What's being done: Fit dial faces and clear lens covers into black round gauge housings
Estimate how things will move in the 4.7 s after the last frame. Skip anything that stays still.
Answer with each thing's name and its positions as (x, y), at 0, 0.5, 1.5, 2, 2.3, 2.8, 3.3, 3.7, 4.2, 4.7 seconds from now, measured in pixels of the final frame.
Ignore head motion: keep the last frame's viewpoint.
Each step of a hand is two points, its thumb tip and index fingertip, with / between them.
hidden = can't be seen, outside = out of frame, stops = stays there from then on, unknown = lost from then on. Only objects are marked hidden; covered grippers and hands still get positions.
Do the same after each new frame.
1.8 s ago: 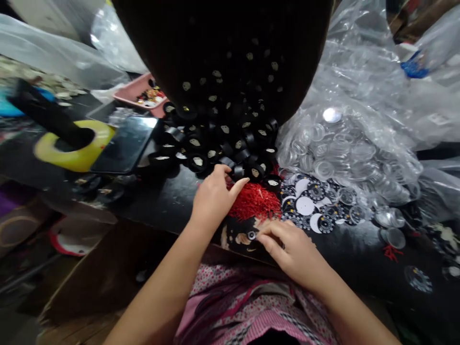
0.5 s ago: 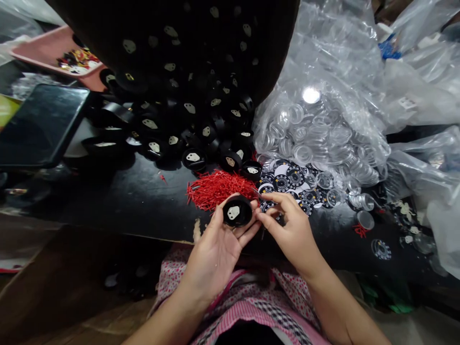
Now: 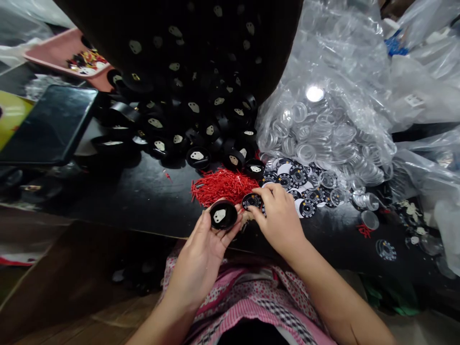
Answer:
black round gauge housing: (223, 215) (240, 216) (245, 221) (236, 235) (212, 225) (219, 215) (236, 211) (235, 219) (240, 209) (252, 215)
black printed dial face: (252, 202) (244, 219) (249, 224) (238, 238) (213, 224) (220, 215) (239, 213) (244, 213) (250, 215) (255, 215)
red gauge needle: hidden hidden hidden hidden hidden (241, 214) (241, 217) (245, 217) (250, 217) (254, 216)
left hand: (207, 208)/(226, 202) (235, 217)/(240, 204) (242, 223)/(248, 209) (239, 238)/(240, 223) (211, 222)/(215, 214) (215, 212)/(221, 200) (240, 218)/(239, 203) (239, 226)/(239, 208) (238, 214)/(241, 200) (243, 214)/(247, 200)
right hand: (253, 206)/(254, 192) (250, 211)/(242, 206) (252, 214)/(254, 213) (251, 231)/(242, 221) (247, 205)/(251, 208) (242, 217)/(247, 221) (247, 218)/(249, 226) (246, 223)/(254, 237) (248, 213)/(246, 220) (302, 161)/(303, 145)

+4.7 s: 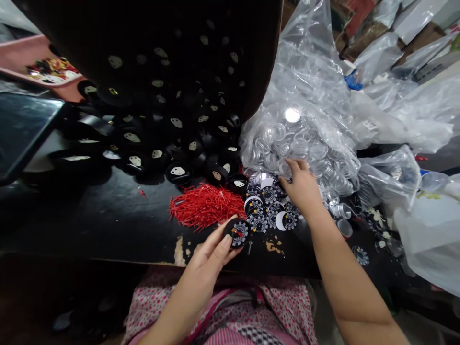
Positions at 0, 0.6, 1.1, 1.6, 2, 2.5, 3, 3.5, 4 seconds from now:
black round gauge housing: (236, 232) (238, 228) (245, 224) (244, 239) (227, 244) hidden hidden hidden hidden
black round gauge housing: (239, 184) (239, 184) (239, 184) (239, 184) (239, 184) (234, 195) (224, 235) (228, 231) (232, 248)
black printed dial face: (239, 232) (239, 228) (245, 224) hidden hidden hidden hidden hidden hidden
black printed dial face: hidden hidden hidden hidden hidden hidden (271, 195) (231, 232) (235, 250)
clear round lens cover: (285, 170) (281, 182) (267, 186) (245, 241) (230, 247) hidden hidden hidden hidden
red gauge needle: (239, 233) (238, 228) (244, 224) hidden hidden hidden hidden hidden hidden
left hand: (227, 232)/(231, 216) (229, 223)/(238, 222) (235, 219)/(245, 219) (250, 238)/(250, 215) (229, 251)/(230, 228) unknown
right hand: (284, 176)/(285, 160) (281, 179)/(279, 170) (270, 193)/(266, 177) (249, 207)/(248, 223) (234, 210)/(232, 226) (229, 208)/(230, 192) (270, 196)/(269, 185) (241, 224)/(237, 220) (244, 243)/(236, 233)

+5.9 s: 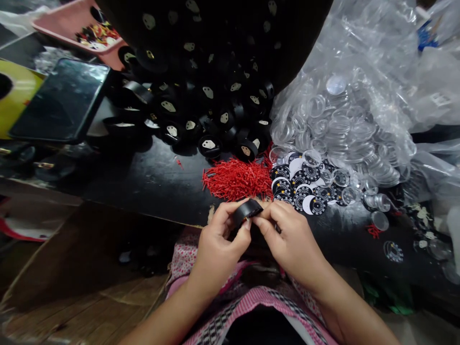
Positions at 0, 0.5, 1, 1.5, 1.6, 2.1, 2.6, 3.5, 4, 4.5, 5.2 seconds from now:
black round gauge housing: (247, 212) (252, 206) (256, 205) (258, 207) (257, 213) (250, 227) hidden hidden hidden hidden hidden
black round gauge housing: (208, 146) (208, 146) (208, 146) (208, 146) (208, 146) (208, 146) (208, 146) (255, 213) (260, 207) (260, 217) (233, 220)
black printed dial face: hidden hidden hidden hidden hidden hidden hidden (280, 198) (263, 210) (251, 214) (235, 220)
clear round lens cover: hidden hidden (312, 162) (259, 206) (258, 214) (251, 229) hidden hidden hidden hidden hidden
left hand: (252, 220)/(251, 207) (253, 211)/(254, 198) (250, 206)/(251, 190) (251, 200)/(261, 192) (261, 209)/(262, 192) (250, 234)/(253, 216) (206, 147)/(200, 139) (242, 200)/(258, 198) (258, 208)/(261, 193) (265, 224)/(270, 207) (234, 220)/(236, 208)
right hand: (258, 216)/(263, 230) (260, 210)/(258, 217) (306, 161)/(311, 149) (270, 206)/(255, 189) (267, 205)/(253, 193) (259, 200)/(260, 218) (246, 226)/(244, 232) (291, 197)/(291, 192) (269, 201)/(266, 200) (268, 214)/(270, 209) (276, 197)/(276, 198)

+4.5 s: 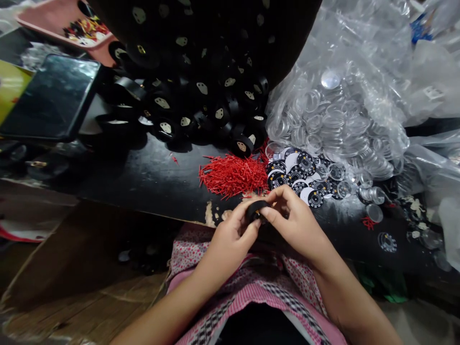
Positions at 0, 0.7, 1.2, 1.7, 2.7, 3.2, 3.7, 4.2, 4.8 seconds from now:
black round gauge housing: (256, 212) (228, 215) (238, 203) (238, 197) (248, 201) (244, 197) (243, 197) (250, 199) (246, 196)
black printed dial face: (247, 209) (231, 215) (239, 203) (241, 197) (255, 203) (248, 198) (245, 199) (252, 199) (247, 196)
clear round lens cover: hidden hidden hidden hidden hidden hidden hidden (275, 152) (267, 159)
red gauge needle: hidden hidden hidden (260, 198) (252, 197) (247, 197) (244, 199) (251, 201) (246, 196)
left hand: (261, 219)/(266, 202) (230, 215)/(232, 204) (238, 202)/(241, 193) (237, 197)/(245, 189) (252, 209)/(250, 195) (249, 206)/(248, 187) (235, 198)/(241, 187) (250, 199)/(253, 192) (236, 192)/(248, 188)
right hand: (263, 209)/(266, 204) (272, 192)/(272, 194) (268, 194)/(270, 195) (261, 199)/(264, 203) (258, 209)/(262, 219) (256, 203)/(252, 203) (263, 178)/(261, 181) (277, 155)/(277, 141) (272, 162)/(265, 156)

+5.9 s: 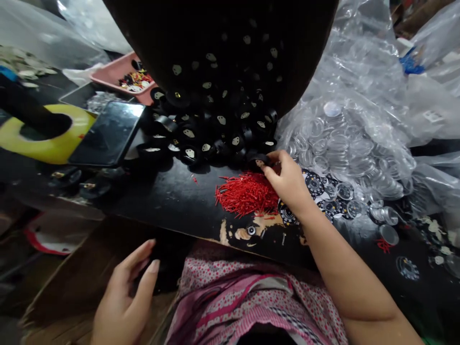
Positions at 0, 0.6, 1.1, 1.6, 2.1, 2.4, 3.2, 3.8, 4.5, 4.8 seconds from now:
black round gauge housing: (261, 163) (248, 225) (263, 221) (267, 228) (264, 242) (244, 229) (252, 220) (251, 227) (259, 216) (265, 223)
black printed dial face: hidden (290, 211) (270, 225) (271, 232) (266, 245) (246, 229) (254, 221) hidden hidden (268, 224)
red gauge needle: hidden hidden hidden hidden hidden (262, 216) (255, 225) (258, 222) (262, 218) (267, 225)
left hand: (160, 259)/(154, 241) (245, 220)/(249, 210) (253, 214)/(262, 206) (265, 225)/(271, 214) (266, 245)/(268, 228) (244, 228)/(247, 215) (255, 227)/(255, 211) (253, 234)/(253, 218) (259, 222)/(258, 205) (258, 225)/(262, 210)
right hand: (264, 165)/(264, 158) (290, 215)/(291, 199) (279, 216)/(264, 208) (275, 220)/(276, 220) (278, 240)/(268, 228) (267, 217)/(271, 221) (260, 226)/(262, 233) (260, 232)/(268, 245) (273, 207)/(273, 211) (311, 158)/(313, 153)

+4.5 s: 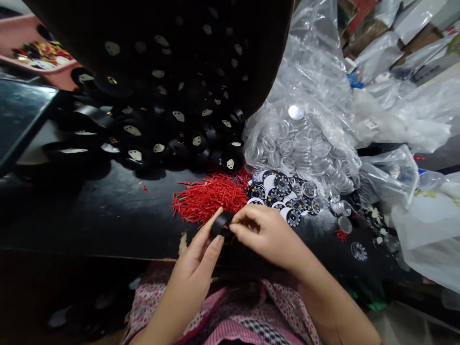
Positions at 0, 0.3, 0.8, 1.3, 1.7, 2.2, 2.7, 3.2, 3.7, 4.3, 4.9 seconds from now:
black round gauge housing: (223, 225) (231, 232) (222, 222) (229, 242) hidden hidden hidden hidden hidden hidden hidden
black round gauge housing: (135, 157) (135, 157) (135, 157) (135, 157) (135, 157) (172, 195) (209, 252) (215, 242) (220, 236) (230, 237) (188, 247)
black printed dial face: hidden (234, 233) (223, 222) hidden hidden hidden hidden hidden hidden hidden hidden
black printed dial face: hidden hidden hidden hidden hidden hidden (258, 214) (261, 215) (248, 227) (230, 242) (184, 253)
clear round lens cover: hidden (281, 162) (224, 221) (231, 245) hidden hidden hidden hidden hidden hidden hidden
left hand: (223, 232)/(223, 212) (222, 235)/(228, 217) (212, 215)/(229, 213) (237, 238)/(239, 217) (99, 290)/(83, 256) (173, 206)/(159, 176) (217, 262)/(214, 232) (213, 242)/(218, 227) (205, 226)/(224, 222) (226, 239)/(232, 221) (186, 251)/(190, 232)
right hand: (239, 214)/(239, 219) (278, 160)/(281, 155) (230, 237)/(221, 230) (238, 211)/(234, 231) (218, 222)/(217, 235) (209, 241)/(213, 226) (217, 257)/(220, 248) (261, 216)/(261, 203) (253, 223)/(250, 209) (235, 227)/(240, 226) (225, 223)/(229, 224)

